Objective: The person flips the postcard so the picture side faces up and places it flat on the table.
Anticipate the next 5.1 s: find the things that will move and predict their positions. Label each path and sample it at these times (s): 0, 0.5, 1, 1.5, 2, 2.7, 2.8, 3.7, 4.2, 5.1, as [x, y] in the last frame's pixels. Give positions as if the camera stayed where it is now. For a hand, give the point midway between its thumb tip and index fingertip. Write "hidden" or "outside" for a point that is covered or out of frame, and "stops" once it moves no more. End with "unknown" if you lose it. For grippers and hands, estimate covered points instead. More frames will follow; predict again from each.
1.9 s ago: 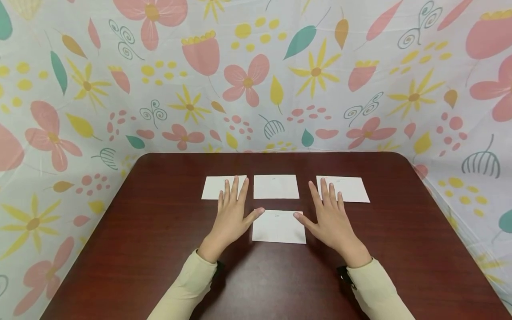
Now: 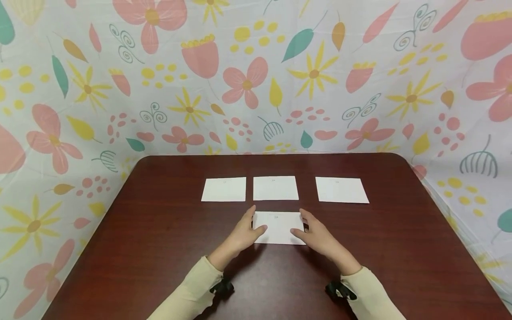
white postcard with large grey characters: [278, 228] [277, 228] [276, 226] [275, 222] [276, 213] [277, 201] [277, 200] [277, 202] [278, 204] [279, 215]
left hand: [268, 216] [266, 215] [264, 214] [259, 211] [259, 206] [260, 199] [258, 197] [257, 200] [259, 206] [263, 213]
right hand: [305, 220] [307, 218] [307, 218] [308, 214] [309, 207] [312, 198] [312, 197] [314, 200] [312, 205] [313, 212]

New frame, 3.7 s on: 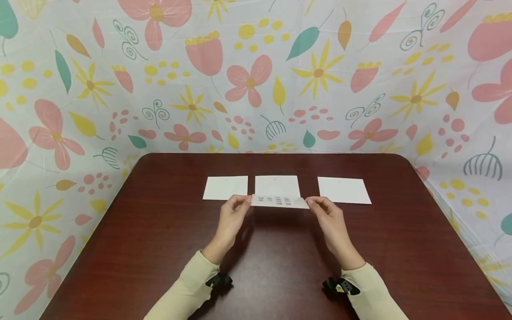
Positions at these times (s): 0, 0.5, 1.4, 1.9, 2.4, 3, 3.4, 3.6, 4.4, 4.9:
white postcard with large grey characters: [279, 202] [280, 204] [281, 215] [281, 220] stops
left hand: [259, 199] [261, 206] [265, 213] [266, 217] [267, 217] [267, 212] [265, 191] [265, 186] stops
right hand: [316, 200] [314, 205] [315, 212] [312, 219] [311, 220] [312, 215] [314, 194] [313, 187] stops

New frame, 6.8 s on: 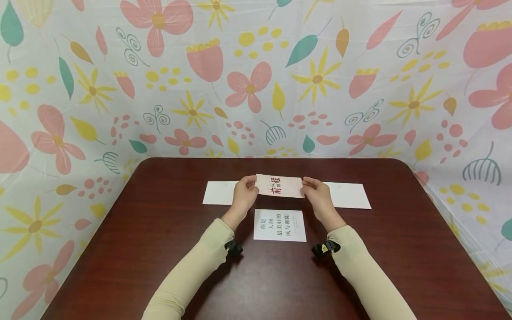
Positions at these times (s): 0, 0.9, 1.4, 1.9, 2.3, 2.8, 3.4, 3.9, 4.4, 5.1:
left hand: [265, 183] [266, 186] [266, 189] [267, 190] [267, 191] [267, 191] [258, 187] [234, 183] [226, 185] [222, 184]
right hand: [311, 183] [311, 185] [310, 188] [309, 191] [307, 191] [305, 191] [300, 184] [276, 184] [258, 191] [251, 194]

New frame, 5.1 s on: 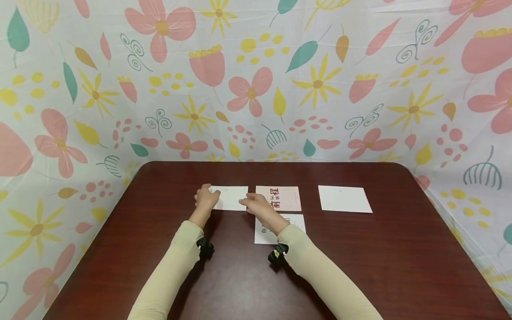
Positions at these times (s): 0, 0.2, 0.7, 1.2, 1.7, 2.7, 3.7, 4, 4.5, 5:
white postcard with small green text: [226, 198] [227, 197] [227, 191] [226, 186] [225, 183] [229, 183] [227, 195] stops
left hand: [223, 188] [222, 187] [220, 184] [215, 176] [213, 174] [216, 183] [218, 194] [219, 196] [221, 197] [223, 193]
right hand: [251, 198] [252, 197] [253, 190] [254, 185] [253, 184] [258, 186] [254, 196] stops

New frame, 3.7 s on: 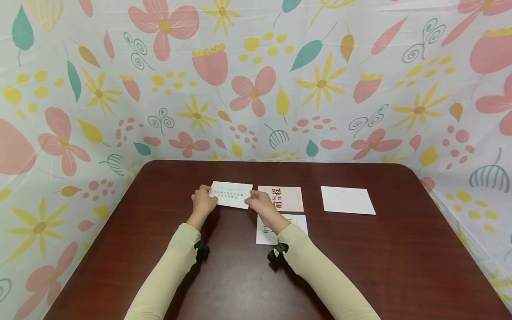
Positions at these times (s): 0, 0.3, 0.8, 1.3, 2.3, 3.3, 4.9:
left hand: [220, 194] [221, 195] [223, 197] [225, 193] [296, 188] [332, 205] [328, 201]
right hand: [256, 196] [255, 196] [255, 197] [258, 195] [317, 184] unknown

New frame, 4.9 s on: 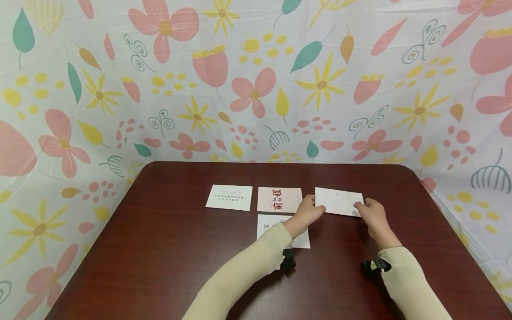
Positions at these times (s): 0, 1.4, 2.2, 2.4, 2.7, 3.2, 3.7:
dark teal postcard with white back: [340, 202] [337, 188] [333, 195] [333, 196] [332, 199] [331, 201] hidden
left hand: [328, 202] [320, 190] [319, 197] stops
right hand: [371, 202] [371, 182] [369, 192] [368, 195] [366, 197] [364, 199] unknown

